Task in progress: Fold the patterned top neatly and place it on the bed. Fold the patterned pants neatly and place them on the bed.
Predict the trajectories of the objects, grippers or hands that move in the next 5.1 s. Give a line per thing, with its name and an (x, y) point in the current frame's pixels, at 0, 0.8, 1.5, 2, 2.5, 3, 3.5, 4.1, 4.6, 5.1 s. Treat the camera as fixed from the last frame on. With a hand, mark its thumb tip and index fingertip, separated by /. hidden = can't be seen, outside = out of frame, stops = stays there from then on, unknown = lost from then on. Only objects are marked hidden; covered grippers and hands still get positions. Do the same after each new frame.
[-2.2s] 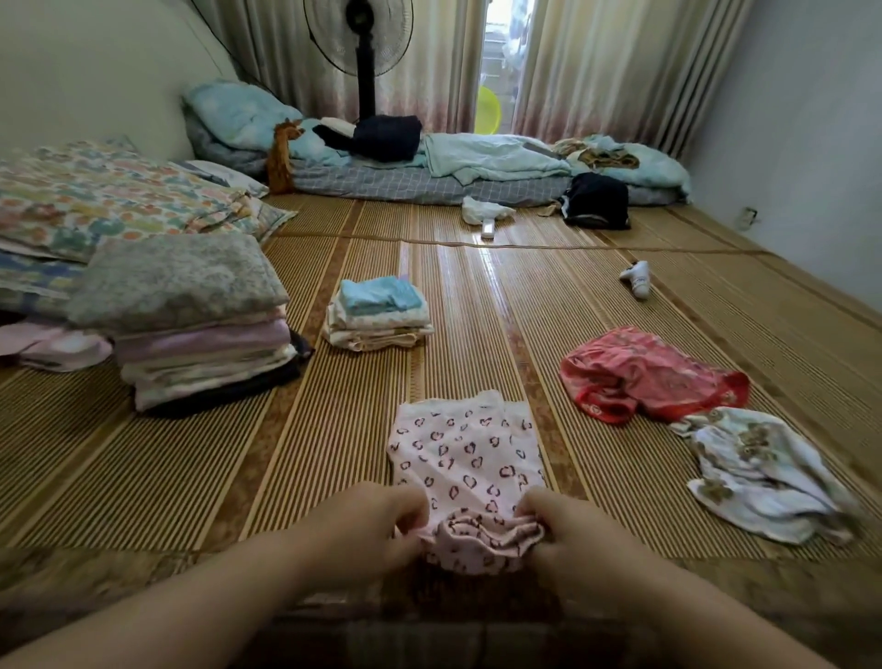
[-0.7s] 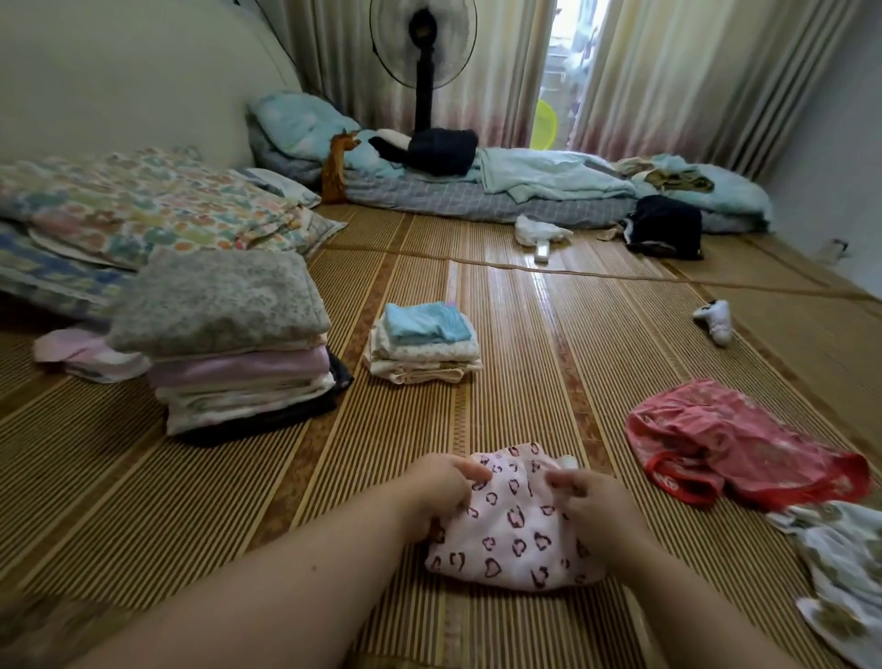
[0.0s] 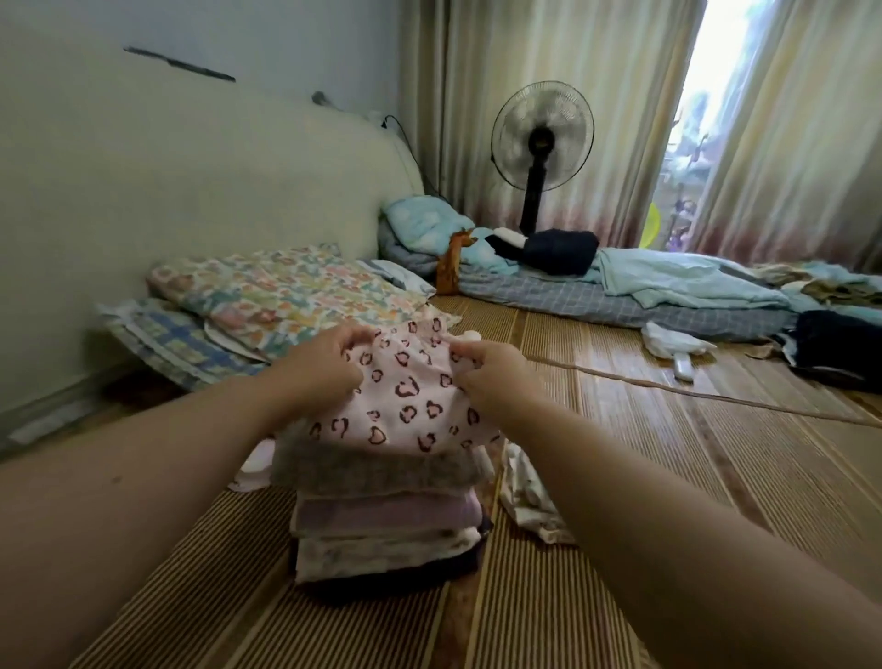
pink leopard-print top: (407, 393) (352, 413) hidden hidden (416, 443) stops
left hand: (347, 372)/(374, 327) (473, 449)/(468, 381) outside outside outside (608, 526)/(663, 560) outside outside outside outside
right hand: (455, 351)/(438, 337) (512, 442)/(522, 376) outside outside outside outside outside outside outside outside

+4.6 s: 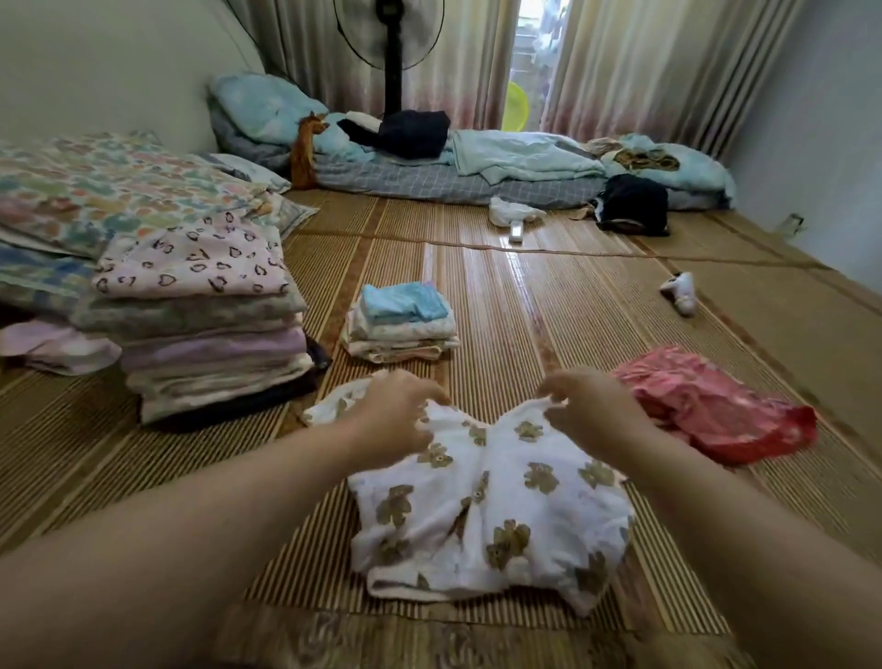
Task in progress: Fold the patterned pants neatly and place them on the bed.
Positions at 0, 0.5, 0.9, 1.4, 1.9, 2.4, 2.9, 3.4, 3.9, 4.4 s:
white teddy-bear print pants: (482, 497) (475, 467) (484, 458) (465, 440) (459, 459) (507, 362) (506, 333) (546, 450) (451, 506) (461, 503)
left hand: (437, 434)/(456, 401) (428, 553)/(455, 538) (473, 470)/(445, 489) (456, 418)/(446, 442) (489, 431)/(524, 424) (616, 21)/(622, 10) outside/(568, 54) (369, 273)/(360, 325) (306, 420)/(295, 440) (310, 425)/(301, 442)
right hand: (545, 410)/(534, 392) (482, 557)/(489, 505) (520, 488)/(506, 477) (494, 424)/(485, 456) (480, 442)/(472, 394) (594, 97)/(598, 29) (542, 375)/(516, 345) (652, 422)/(623, 419) (589, 459)/(623, 470) (607, 468)/(618, 479)

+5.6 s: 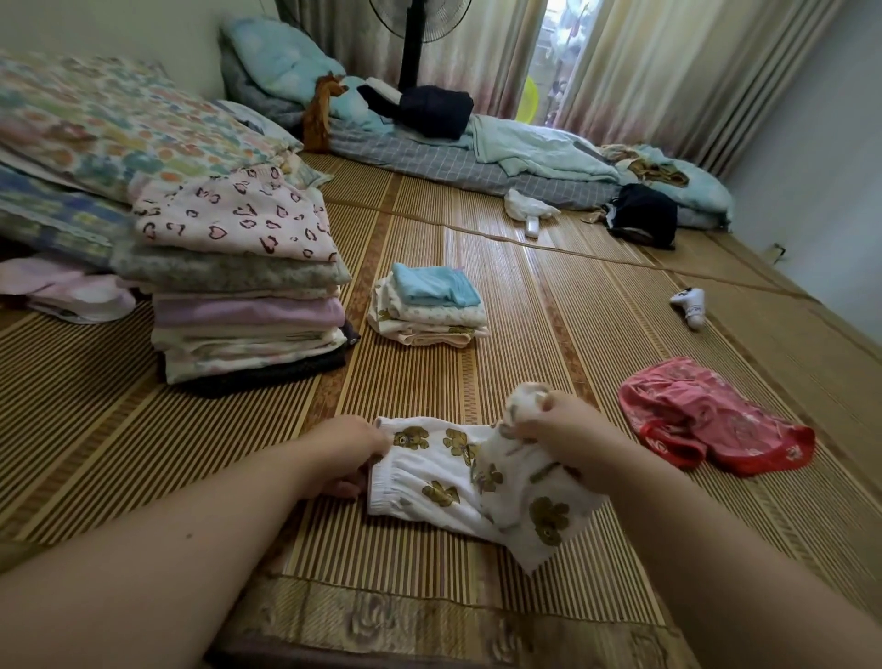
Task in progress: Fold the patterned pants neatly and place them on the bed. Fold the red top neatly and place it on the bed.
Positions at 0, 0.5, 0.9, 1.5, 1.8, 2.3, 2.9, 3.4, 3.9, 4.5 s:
white teddy-bear print pants: (482, 476) (435, 498) (445, 479) (433, 328) (268, 154) (233, 217) (225, 204) stops
red patterned sleeveless top: (710, 417) (710, 417) (710, 417) (710, 417) (710, 417) (710, 417) (710, 417) (723, 405) (761, 391) (644, 495)
left hand: (390, 440)/(389, 453) (410, 478)/(411, 434) (446, 434)/(454, 372) (398, 317)/(386, 288) (184, 89)/(177, 80) (200, 199)/(144, 160) (555, 344)/(549, 295) (678, 460)/(672, 421) (648, 324)/(656, 330) (477, 294)/(491, 335)
right hand: (506, 427)/(511, 430) (460, 445)/(464, 401) (461, 441)/(457, 433) (464, 307)/(455, 300) (317, 149)/(322, 154) (267, 196)/(297, 179) (571, 328)/(578, 286) (699, 443)/(707, 440) (840, 362)/(822, 367) (760, 378)/(724, 416)

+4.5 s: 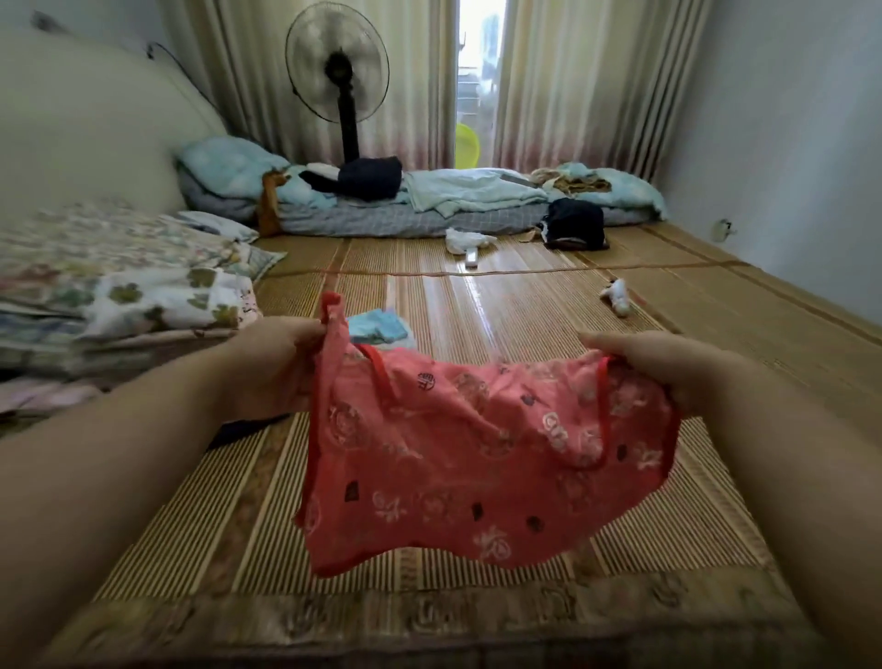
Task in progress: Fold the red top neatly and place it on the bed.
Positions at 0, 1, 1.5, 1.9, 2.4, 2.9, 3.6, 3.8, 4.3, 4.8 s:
red patterned sleeveless top: (482, 455) (440, 499) (461, 467) (492, 463) (482, 501) (465, 464) (465, 415) (436, 414) (421, 430) (441, 417)
left hand: (338, 327)/(357, 356) (365, 463)/(344, 425) (424, 414)/(433, 385) (366, 390)/(366, 389) (377, 507)/(354, 503) (333, 448)/(332, 446) (295, 259)/(339, 255) (299, 235)/(328, 234) (404, 236)/(421, 229) (450, 241)/(452, 245)
right hand: (568, 343)/(576, 382) (467, 451)/(466, 448) (501, 308)/(490, 313) (564, 277)/(574, 276) (453, 413)/(458, 390) (428, 355)/(442, 350) (532, 222)/(531, 239) (542, 200)/(530, 204) (416, 242)/(419, 233) (417, 353)/(400, 316)

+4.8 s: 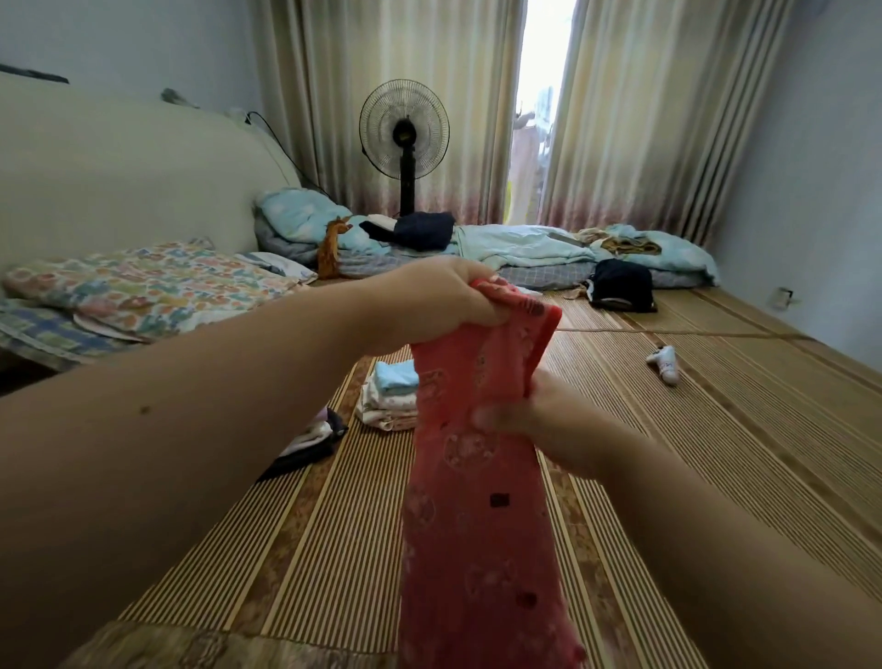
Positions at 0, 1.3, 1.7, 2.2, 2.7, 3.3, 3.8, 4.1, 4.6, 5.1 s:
red patterned sleeveless top: (482, 483) (452, 561) (423, 549) (378, 555) (380, 556) (301, 372) (242, 349) (251, 374) (227, 304) (254, 337)
left hand: (505, 318)/(508, 323) (336, 510)/(332, 519) (338, 507)/(334, 508) (348, 525)/(341, 528) (317, 541)/(336, 536) (240, 366)/(257, 310) (197, 350)/(211, 315) (223, 377)/(223, 347) (213, 321)/(204, 287) (238, 326)/(226, 329)
right hand: (467, 420)/(453, 382) (546, 551)/(566, 563) (482, 478)/(488, 479) (424, 500)/(445, 489) (430, 543)/(416, 543) (336, 373)/(346, 319) (278, 344)/(273, 313) (282, 369)/(279, 356) (241, 300)/(254, 280) (254, 303)/(284, 303)

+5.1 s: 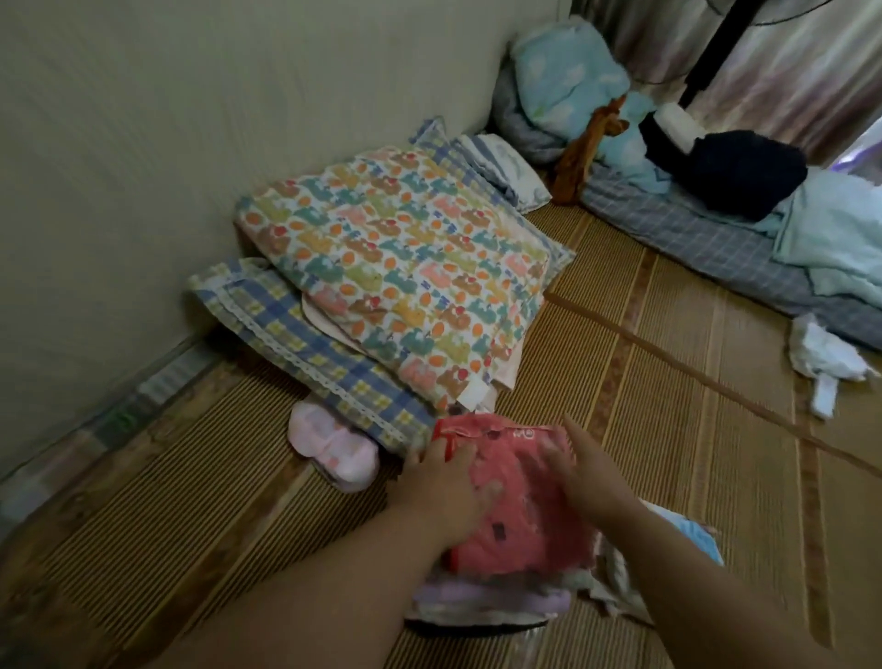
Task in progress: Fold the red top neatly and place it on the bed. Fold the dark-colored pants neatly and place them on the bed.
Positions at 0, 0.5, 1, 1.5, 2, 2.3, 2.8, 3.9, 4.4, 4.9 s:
red patterned sleeveless top: (513, 497) (496, 553) (490, 556) (484, 542) (494, 550) (485, 531) (182, 446) (112, 404) stops
tall stack of folded clothes: (493, 593) (475, 474) (470, 480) (478, 554) (487, 560) (471, 531) (159, 457) (113, 473) (193, 445) (193, 445)
dark folded pants: (475, 629) (473, 629) (470, 629) (467, 629) (404, 591) (361, 565) (278, 514) (209, 494) (209, 494) (239, 491)
left hand: (499, 480)/(471, 433) (478, 530)/(395, 499) (469, 537)/(420, 499) (452, 533)/(434, 521) (451, 542)/(436, 508) (430, 532)/(419, 489) (131, 471)/(118, 445) (75, 399)/(16, 350) (206, 465)/(159, 361) (216, 501)/(162, 386)
right hand: (528, 444)/(554, 414) (506, 534)/(501, 520) (503, 532)/(493, 518) (501, 522)/(489, 508) (513, 532)/(500, 520) (509, 508)/(490, 496) (182, 405)/(194, 390) (122, 403)/(138, 367) (264, 406)/(246, 391) (253, 483)/(261, 487)

